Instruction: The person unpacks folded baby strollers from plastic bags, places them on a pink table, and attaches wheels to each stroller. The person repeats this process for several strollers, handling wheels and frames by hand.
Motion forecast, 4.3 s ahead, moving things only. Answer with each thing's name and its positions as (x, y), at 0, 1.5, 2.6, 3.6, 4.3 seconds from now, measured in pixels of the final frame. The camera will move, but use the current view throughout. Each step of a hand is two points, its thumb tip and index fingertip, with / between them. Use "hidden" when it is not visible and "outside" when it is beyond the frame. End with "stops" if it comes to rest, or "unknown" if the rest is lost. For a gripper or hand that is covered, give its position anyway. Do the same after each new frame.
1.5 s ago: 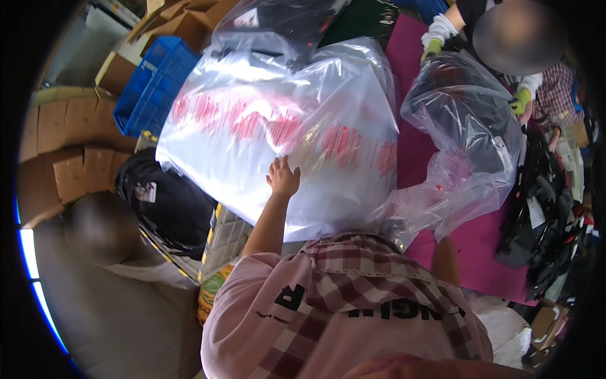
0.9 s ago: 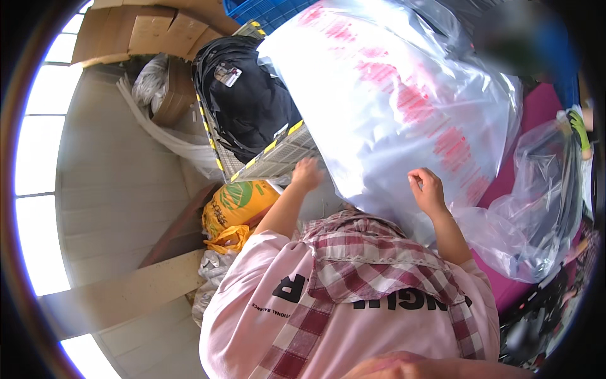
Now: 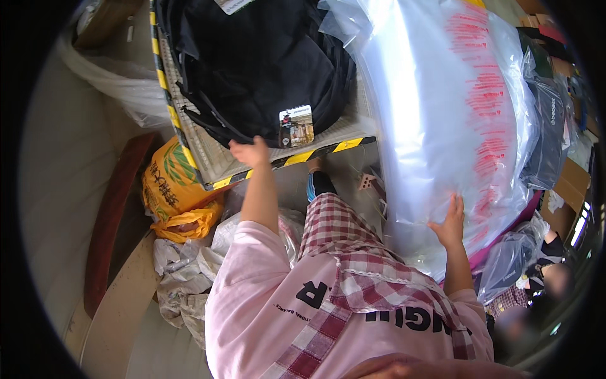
black fabric stroller canopy with tag: (260, 85) (463, 292) (432, 314) (450, 328) (457, 303)
left hand: (260, 138)/(237, 145) (407, 284)/(403, 278) (401, 292)/(406, 276) (461, 310)/(474, 302) (474, 283)/(486, 277)
right hand: (431, 225)/(456, 193) (453, 275)/(455, 266) (441, 319)/(441, 310) (439, 331)/(438, 327) (457, 307)/(459, 310)

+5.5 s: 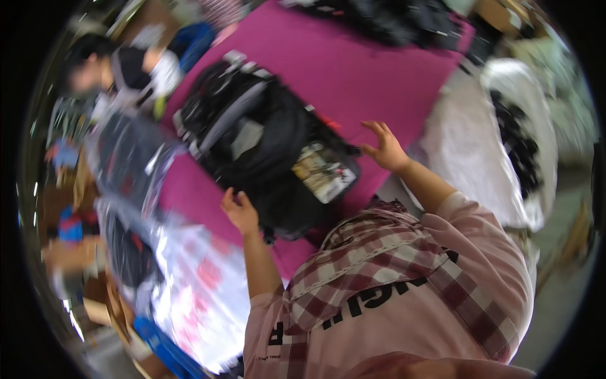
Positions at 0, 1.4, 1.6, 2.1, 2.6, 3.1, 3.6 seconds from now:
set of black stroller wheels: hidden hidden hidden hidden (463, 90) (507, 87) (340, 218)
left hand: (242, 195)/(232, 191) (389, 175)/(383, 166) (389, 179)/(383, 169) (375, 188)/(369, 179) (364, 205)/(357, 197) (347, 212)/(340, 205) (304, 207)/(290, 193)
right hand: (365, 145)/(366, 121) (445, 169)/(444, 158) (460, 160)/(460, 151) (459, 155)/(462, 154) (456, 99)/(459, 97) (504, 88)/(508, 78) (356, 206)/(341, 201)

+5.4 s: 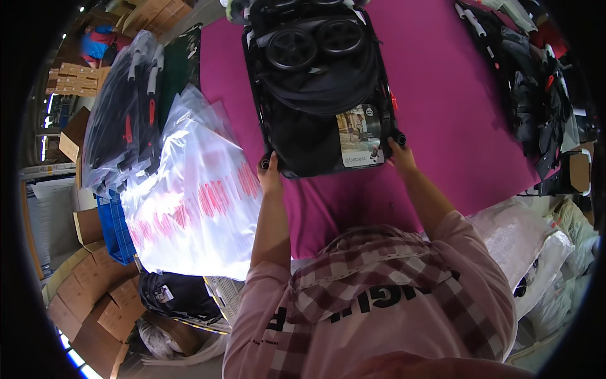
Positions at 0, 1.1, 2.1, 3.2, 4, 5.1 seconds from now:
black fabric stroller canopy with tag: (324, 99) (320, 97) (308, 92) stops
folded black stroller: (324, 90) (317, 80) (301, 70) stops
clear plastic bag with red print: (194, 194) (194, 194) (189, 219) (166, 268) (199, 240) (206, 252)
left hand: (272, 155)/(269, 155) (274, 162)/(273, 146) (230, 215)/(221, 213) (191, 256)/(203, 256) (255, 239)/(249, 240) (254, 260)/(253, 259)
right hand: (387, 141)/(390, 142) (397, 141)/(390, 122) (330, 222)/(334, 214) (280, 125)/(246, 138) (298, 224)/(302, 227) (267, 230)/(269, 238)

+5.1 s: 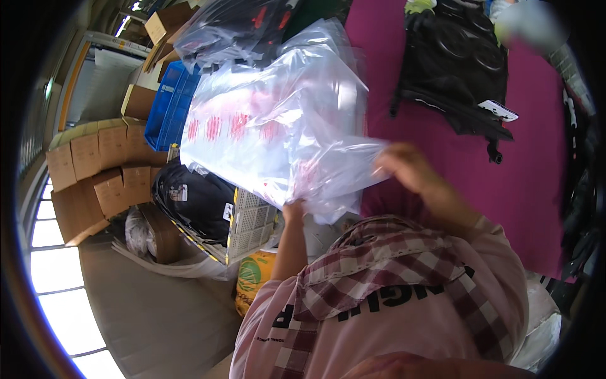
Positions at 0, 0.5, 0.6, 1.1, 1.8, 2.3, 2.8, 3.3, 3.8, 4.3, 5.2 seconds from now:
clear plastic bag with red print: (294, 152) (276, 170) (286, 179) (187, 242) (259, 176) (321, 137) (396, 130) (405, 110) (406, 113) (413, 36) (413, 36)
left hand: (306, 199)/(305, 197) (271, 219)/(266, 199) (262, 231)/(261, 221) (184, 275)/(189, 273) (228, 186)/(208, 151) (321, 78)/(312, 51) (387, 43)/(383, 26) outside (413, 0)/outside (432, 77)/(437, 57) (449, 204)/(448, 200)
right hand: (386, 157)/(382, 167) (292, 191)/(275, 174) (317, 148)/(310, 139) (152, 210)/(136, 198) (294, 231)/(290, 204) (373, 173)/(372, 155) (480, 158)/(482, 159) (493, 140)/(485, 136) (462, 136)/(460, 127) (492, 132)/(491, 135) (467, 230)/(467, 229)

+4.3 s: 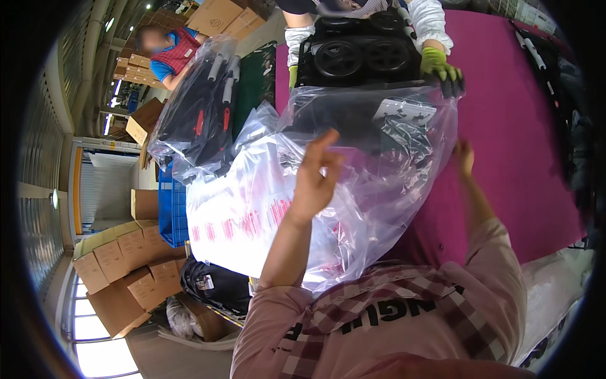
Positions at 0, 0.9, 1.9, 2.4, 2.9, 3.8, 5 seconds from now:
folded black stroller: hidden (588, 149) (580, 125) (570, 132) (537, 183) (527, 180) (451, 180)
left hand: (339, 159)/(336, 134) (421, 247)/(421, 241) (433, 240)/(429, 232) (439, 232)/(436, 225) (447, 207)/(443, 199) (458, 197)/(440, 185) (381, 241)/(366, 225)
right hand: (457, 142)/(458, 143) (460, 252)/(461, 250) (562, 148)/(562, 143) (545, 174)/(547, 169) (459, 229)/(464, 218) (526, 237)/(547, 229) (489, 223)/(484, 219)

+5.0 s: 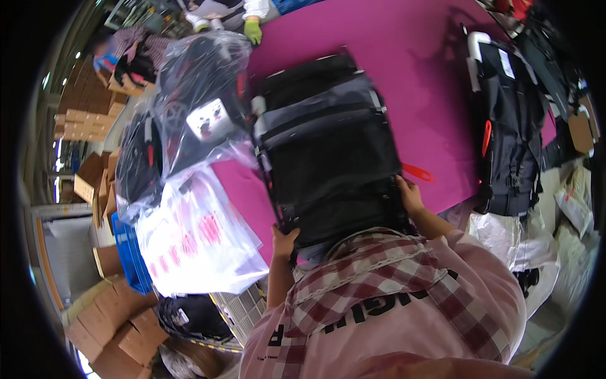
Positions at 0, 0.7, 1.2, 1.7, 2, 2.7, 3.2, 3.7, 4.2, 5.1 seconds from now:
folded black stroller: (327, 152) (310, 159) (316, 156) (310, 162) (311, 158) (310, 155) (317, 159) (278, 172) stops
folded black stroller: (509, 128) (525, 139) (511, 140) (443, 143) (414, 154) (447, 124) (429, 141) (429, 141) (429, 141) hidden
left hand: (298, 230)/(282, 221) (286, 228)/(270, 224) (292, 225)/(277, 217) (290, 224)/(282, 216) (293, 220)/(285, 216) (293, 222)/(281, 215) (301, 212)/(288, 210) (288, 262)/(274, 260) (316, 311)/(313, 313) (299, 334)/(305, 337)
right hand: (395, 177)/(392, 176) (486, 140)/(502, 130) (477, 143)/(482, 138) (405, 186)/(414, 183) (438, 124)/(443, 122) (431, 146)/(435, 134) (405, 179)/(406, 181) (312, 202)/(303, 186) (300, 236)/(283, 225) (202, 291)/(195, 291)

